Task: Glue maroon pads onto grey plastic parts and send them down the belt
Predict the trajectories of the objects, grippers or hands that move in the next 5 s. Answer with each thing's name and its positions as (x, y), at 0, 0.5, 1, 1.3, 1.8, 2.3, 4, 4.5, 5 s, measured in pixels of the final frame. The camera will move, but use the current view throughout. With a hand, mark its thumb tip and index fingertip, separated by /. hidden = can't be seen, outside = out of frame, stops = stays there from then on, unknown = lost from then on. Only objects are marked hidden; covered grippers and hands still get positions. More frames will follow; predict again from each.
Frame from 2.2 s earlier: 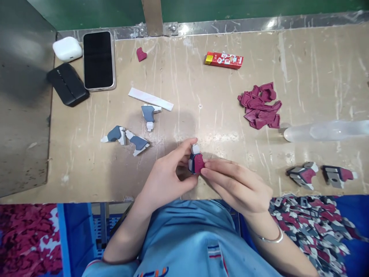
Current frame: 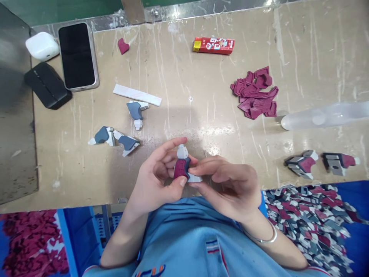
grey plastic part with maroon pad: (183, 165) (186, 163) (190, 160) (200, 168) (196, 171) (193, 170) (284, 148) hidden hidden
grey and white plastic part: (136, 112) (136, 112) (136, 112) (136, 112) (136, 112) (136, 112) (137, 126) (157, 162) (157, 196)
left hand: (197, 180)/(193, 141) (195, 175)/(196, 138) (196, 171)/(193, 147) (195, 176)/(194, 149) (195, 174)/(192, 159) (195, 171)/(192, 169) (145, 131)/(144, 114) (170, 150)/(158, 164) (162, 201)/(164, 174)
right hand: (192, 181)/(208, 188) (194, 178)/(213, 185) (197, 175)/(217, 178) (195, 174)/(199, 155) (191, 178)/(192, 166) (194, 177)/(191, 169) (283, 159)/(279, 151) outside/(331, 155) unknown

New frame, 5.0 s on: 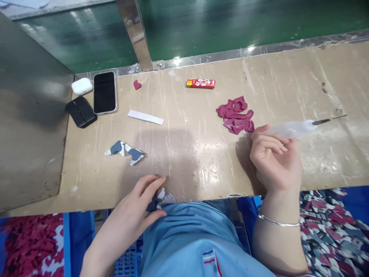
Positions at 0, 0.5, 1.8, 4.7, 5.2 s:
grey and white plastic part: (160, 197) (168, 175) (180, 168) stops
translucent glue bottle: (287, 131) (253, 155) (222, 155) (202, 169) (227, 159)
left hand: (164, 205)/(166, 181) (180, 172)/(181, 163) (188, 179)/(189, 157) (181, 181)/(181, 151) (182, 180)/(181, 151)
right hand: (340, 248)/(287, 220) (254, 158)/(234, 153) (214, 159)/(216, 152) (203, 182)/(205, 171) unknown

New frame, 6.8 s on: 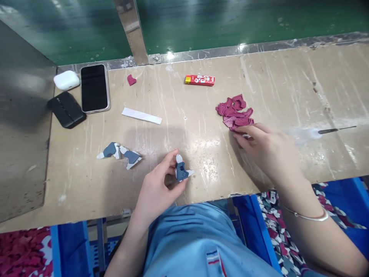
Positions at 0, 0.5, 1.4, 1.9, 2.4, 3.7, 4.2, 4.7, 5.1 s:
grey and white plastic part: (182, 170) (182, 172) (191, 174) (193, 178) (189, 177) (202, 181) (201, 179) (205, 192) (202, 197)
maroon pad: hidden hidden (193, 174) (192, 180) (186, 179) (201, 188) (201, 184) (205, 187) (202, 193)
left hand: (182, 178)/(179, 152) (182, 180)/(180, 154) (191, 187)/(190, 156) (197, 188)/(189, 154) (199, 186)/(189, 156) (204, 188)/(200, 174) (205, 187)/(199, 176) (214, 218)/(197, 180) (198, 189)/(200, 190)
right hand: (234, 134)/(232, 135) (245, 152)/(230, 143) (203, 196)/(185, 195) (207, 191)/(203, 185) (197, 188)/(203, 185) (205, 185)/(203, 176) (204, 190)/(203, 175) (202, 195)/(212, 182) (202, 212)/(206, 187)

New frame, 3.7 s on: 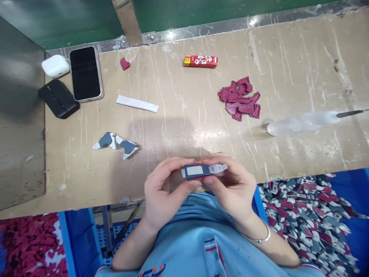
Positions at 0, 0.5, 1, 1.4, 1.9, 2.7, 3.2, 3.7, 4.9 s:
grey and white plastic part: (201, 171) (199, 169) (203, 182) (200, 187) (203, 191) (202, 193) (197, 193) (197, 188) (311, 145)
maroon pad: (199, 178) (199, 174) (204, 177) (200, 183) (200, 183) (201, 185) (199, 186) (196, 188) (319, 144)
left hand: (202, 178)/(196, 163) (202, 176)/(196, 166) (211, 208)/(193, 170) (195, 179)/(196, 180) (194, 184)/(200, 182) (192, 178)/(196, 190) (194, 183)/(196, 191) (180, 190)/(189, 168) (130, 152)/(123, 140)
right hand: (202, 174)/(199, 165) (201, 179)/(200, 164) (199, 185)/(209, 172) (198, 201)/(202, 177) (195, 196)/(195, 181) (194, 189)/(207, 189) (201, 196)/(204, 188) (202, 190)/(224, 188) (333, 149)/(325, 155)

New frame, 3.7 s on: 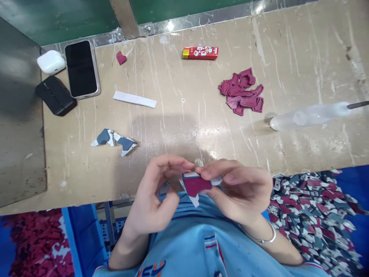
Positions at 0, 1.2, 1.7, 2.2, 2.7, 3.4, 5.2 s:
grey and white plastic part: (197, 185) (320, 140) stops
grey and white plastic part: (126, 144) (123, 143) (134, 151) (174, 159) (173, 154) stops
translucent glue bottle: (309, 116) (309, 116) (305, 115) (245, 148) (238, 158) (237, 166) hidden
maroon pad: (196, 185) (327, 139) stops
left hand: (178, 187)/(186, 164) (128, 149)/(121, 137) (136, 160)/(135, 154) (181, 167)/(176, 139) (183, 168)/(182, 139) stops
right hand: (200, 187)/(221, 184) (341, 144)/(332, 150) (339, 114)/(290, 109) (240, 152)/(228, 140) (216, 161)/(216, 146) (209, 164)/(207, 148) unknown

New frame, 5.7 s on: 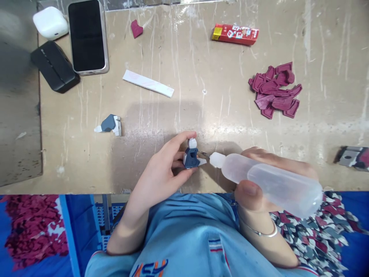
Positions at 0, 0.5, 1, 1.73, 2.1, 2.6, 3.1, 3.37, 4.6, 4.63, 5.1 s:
grey and white plastic part: (192, 156) (190, 158) (193, 167) (193, 167) (199, 156) (198, 153) (198, 154) (198, 155) (196, 158) stops
translucent glue bottle: (268, 181) (361, 130) (355, 128) stops
maroon pad: hidden hidden hidden hidden (244, 166) (202, 179) (201, 158) (201, 158) (194, 159) stops
pile of maroon pads: (275, 92) (275, 92) (268, 88) (253, 118) stops
left hand: (195, 167)/(198, 137) (196, 169)/(194, 139) (198, 177)/(199, 146) (198, 177)/(201, 146) (205, 168)/(198, 132) (203, 166)/(197, 129) (201, 169)/(203, 133) (200, 167)/(202, 132) (203, 166)/(200, 135) (204, 166)/(200, 135) (205, 167)/(199, 138)
right hand: (236, 177)/(241, 157) (324, 136)/(283, 128) (244, 110)/(270, 71) (260, 138)/(251, 135) (233, 161)/(239, 163) (220, 195)/(198, 188) (208, 169)/(198, 169) (209, 169)/(199, 170) (203, 169)/(210, 160) (202, 169)/(210, 160) (201, 173)/(211, 172)

